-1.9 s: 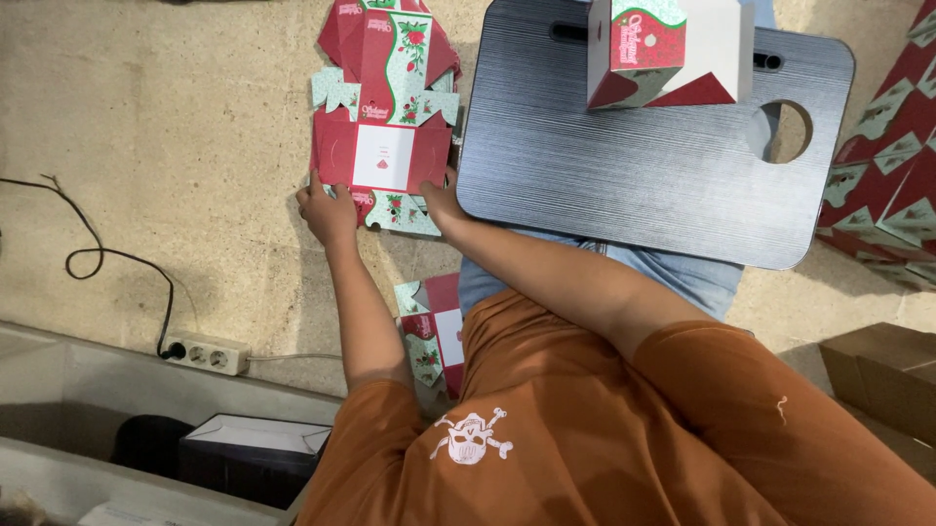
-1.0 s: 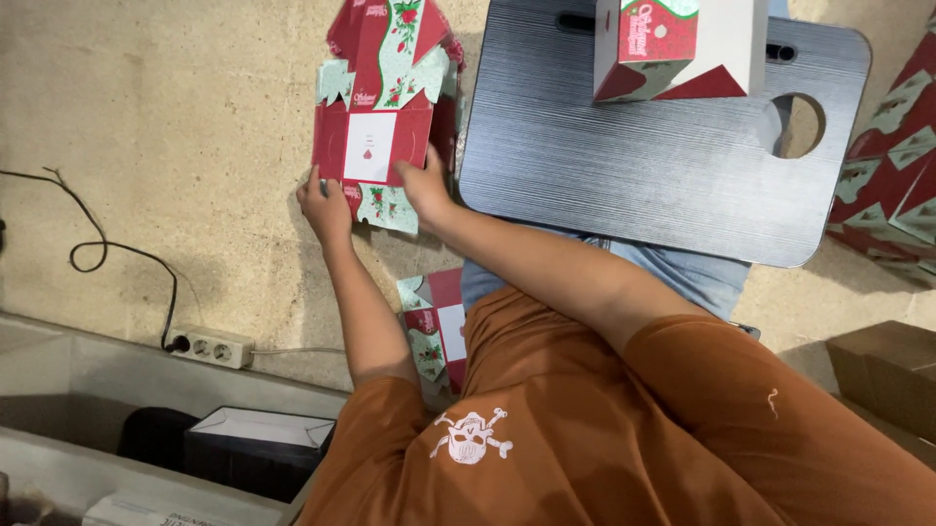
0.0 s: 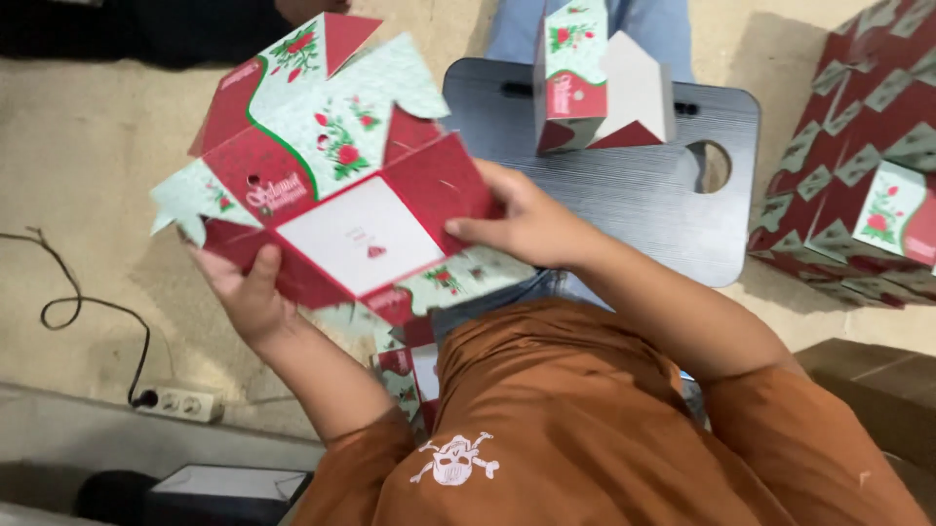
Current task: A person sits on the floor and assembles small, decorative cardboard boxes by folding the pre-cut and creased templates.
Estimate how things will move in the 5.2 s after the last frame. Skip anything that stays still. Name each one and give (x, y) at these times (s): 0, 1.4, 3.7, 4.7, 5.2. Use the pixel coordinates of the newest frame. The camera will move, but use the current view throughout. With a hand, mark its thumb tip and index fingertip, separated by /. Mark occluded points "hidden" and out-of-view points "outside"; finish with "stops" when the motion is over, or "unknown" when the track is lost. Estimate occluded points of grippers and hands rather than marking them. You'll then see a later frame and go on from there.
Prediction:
flat red and mint floral box template: (344, 197) outside hidden hidden hidden
partly folded red and mint floral box: (600, 88) (600, 88) (600, 88) (550, 116) (558, 64)
left hand: (272, 249)/(187, 204) outside (511, 99)/(479, 64) (514, 48)/(488, 46) (523, 151)/(527, 140)
right hand: (445, 236)/(427, 187) outside (893, 94)/(935, 56) (647, 86)/(649, 36) (646, 97)/(662, 75)

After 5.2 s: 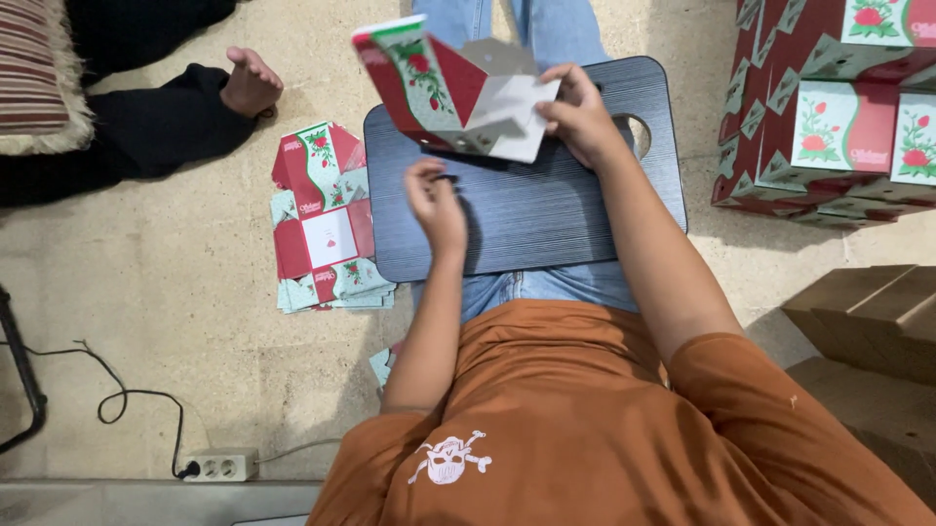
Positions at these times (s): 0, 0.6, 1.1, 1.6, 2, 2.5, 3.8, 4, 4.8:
partly folded red and mint floral box: (461, 95) (463, 130) (459, 111) (447, 111) (430, 117) (419, 120) (424, 112) (424, 115) (414, 129)
left hand: (437, 182)/(435, 172) (512, 180)/(465, 137) (442, 185)/(448, 156) (441, 154)/(397, 114) (396, 134)/(395, 129) (369, 142)/(300, 163) (468, 173)/(491, 145) (466, 159)/(484, 145) (474, 126)/(484, 103)
right hand: (539, 105)/(546, 82) (511, 132)/(503, 81) (515, 134)/(505, 81) (499, 163)/(485, 100) (488, 178)/(492, 99) (499, 149)/(510, 119) (519, 119)/(521, 109) (523, 115)/(523, 105) (532, 119)/(513, 115)

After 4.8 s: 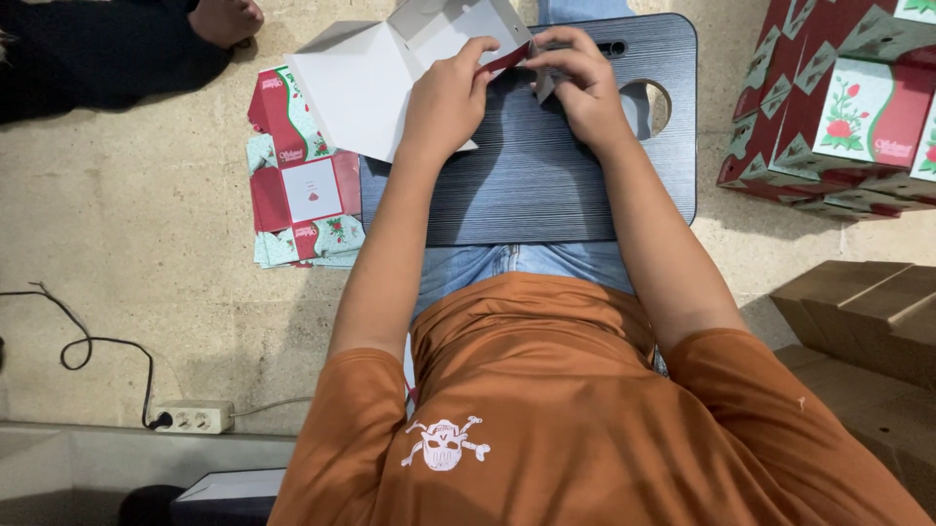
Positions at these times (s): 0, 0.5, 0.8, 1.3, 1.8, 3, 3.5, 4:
partly folded red and mint floral box: (412, 73) (425, 73) (433, 76) (423, 74) (435, 62) (439, 69) (511, 69) (513, 80)
left hand: (482, 75)/(495, 48) (495, 89)/(510, 60) (502, 91)/(514, 51) (499, 95)/(509, 38) (424, 112)/(454, 111) (494, 108)/(504, 80) (484, 110)/(487, 132) (445, 107)/(469, 108)
right hand: (547, 72)/(528, 65) (531, 71)/(539, 59) (544, 56)/(556, 47) (529, 72)/(516, 56) (511, 89)/(522, 86) (521, 82)/(518, 64) (617, 38)/outside (576, 50)/outside

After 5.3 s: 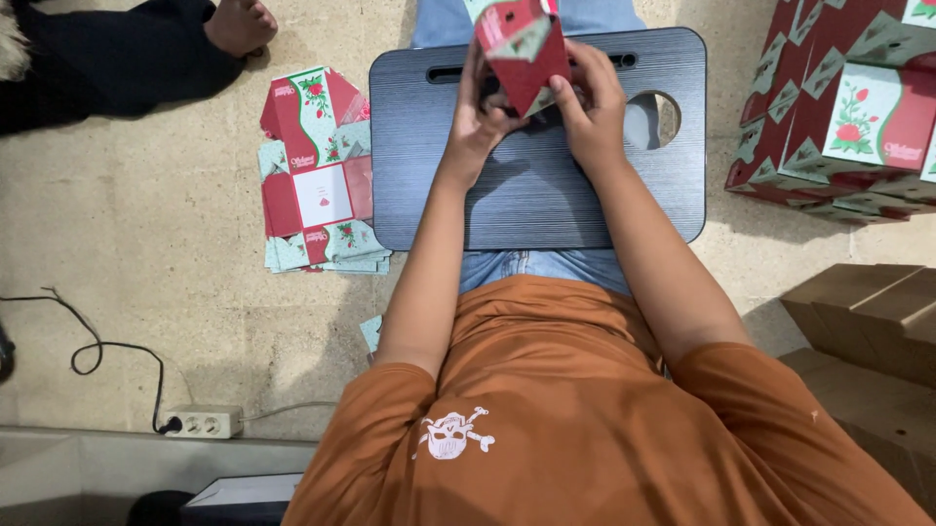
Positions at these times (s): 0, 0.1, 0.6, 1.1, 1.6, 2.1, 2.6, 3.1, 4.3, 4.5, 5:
partly folded red and mint floral box: (519, 56) (510, 51) (501, 53) (482, 61) (489, 63) (498, 64) (491, 58) (491, 59) (506, 73) (505, 75) (486, 76)
left hand: (500, 108)/(474, 44) (513, 108)/(474, 48) (508, 107)/(474, 65) (469, 104)/(443, 57) (465, 102)/(445, 55) (452, 101)/(426, 70) (450, 96)/(420, 60) (449, 94)/(420, 57) (438, 95)/(431, 70) (442, 120)/(421, 98) (528, 127)/(538, 109)
right hand: (554, 77)/(560, 40) (549, 80)/(552, 49) (524, 103)/(541, 51) (514, 116)/(520, 71) (524, 103)/(535, 62) (542, 86)/(565, 48) (510, 115)/(537, 85) (506, 114)/(537, 84) (578, 81)/(588, 48) (589, 95)/(570, 66) (570, 106)/(559, 94)

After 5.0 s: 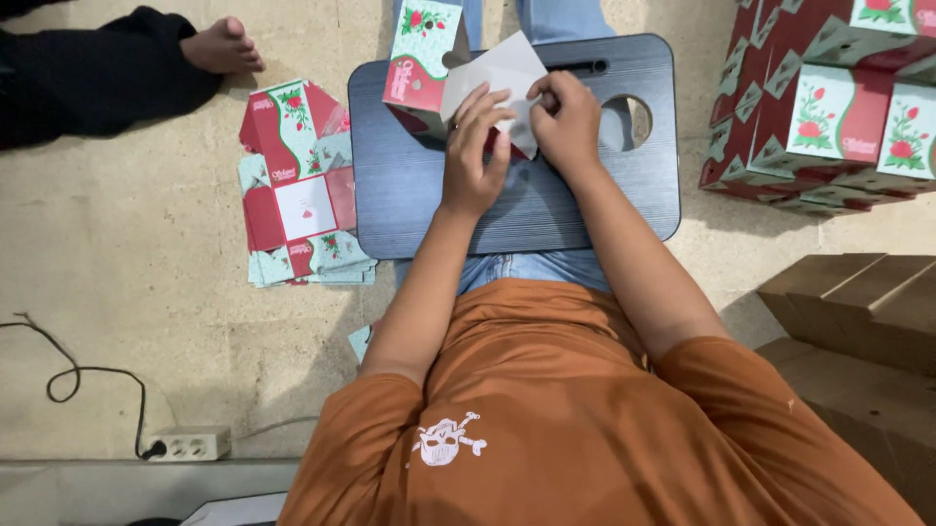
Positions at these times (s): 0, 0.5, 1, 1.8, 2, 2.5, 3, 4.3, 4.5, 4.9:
partly folded red and mint floral box: (461, 85) (441, 106) (436, 108) (434, 103) (439, 106) stops
left hand: (503, 132)/(512, 115) (500, 151)/(486, 107) (500, 141)/(506, 85) (508, 128)/(505, 99) (512, 133)/(509, 104) (514, 143)/(511, 115) (514, 140)/(512, 115) (513, 143)/(512, 117) (510, 143)/(511, 113) (503, 148)/(504, 113)
right hand: (544, 111)/(532, 100) (537, 91)/(533, 79) (517, 103)/(525, 63) (514, 76)/(532, 40) (518, 110)/(527, 69) (519, 96)/(534, 52) (519, 118)/(525, 109) (521, 88)/(525, 90) (516, 116)/(517, 101) (514, 178)/(523, 89)

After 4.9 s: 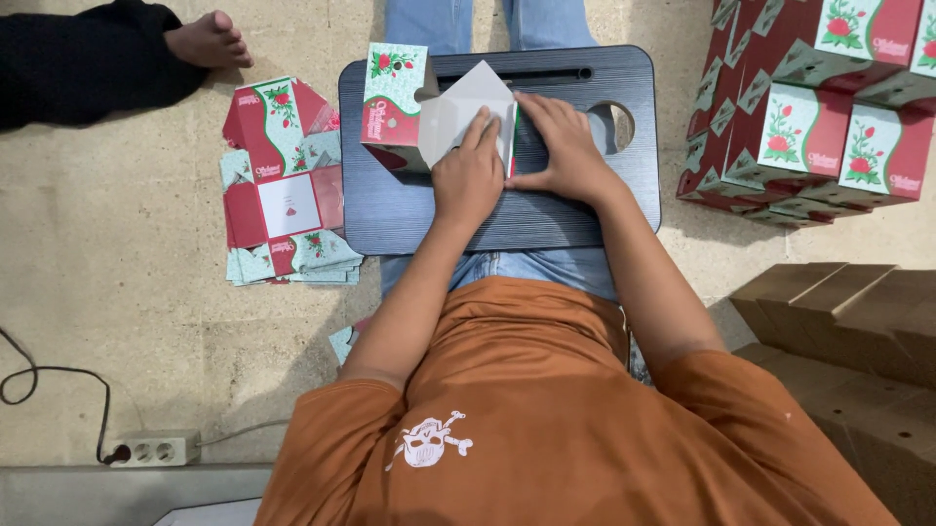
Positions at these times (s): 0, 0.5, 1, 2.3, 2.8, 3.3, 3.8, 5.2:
partly folded red and mint floral box: (437, 114) (434, 112) (440, 113) (457, 74) (458, 76) (466, 96) stops
left hand: (494, 153)/(496, 119) (482, 155)/(498, 146) (506, 154)/(502, 112) (494, 122)/(481, 93) (489, 133)/(490, 105) (498, 153)/(499, 128) (503, 147)/(497, 126) (498, 141)/(500, 126)
right hand: (505, 182)/(515, 96) (512, 102)/(517, 72) (522, 116)/(512, 94) (501, 137)/(497, 130) (509, 109)/(514, 108) (507, 127)/(514, 122) (512, 117)/(517, 115) (511, 113)/(517, 111)

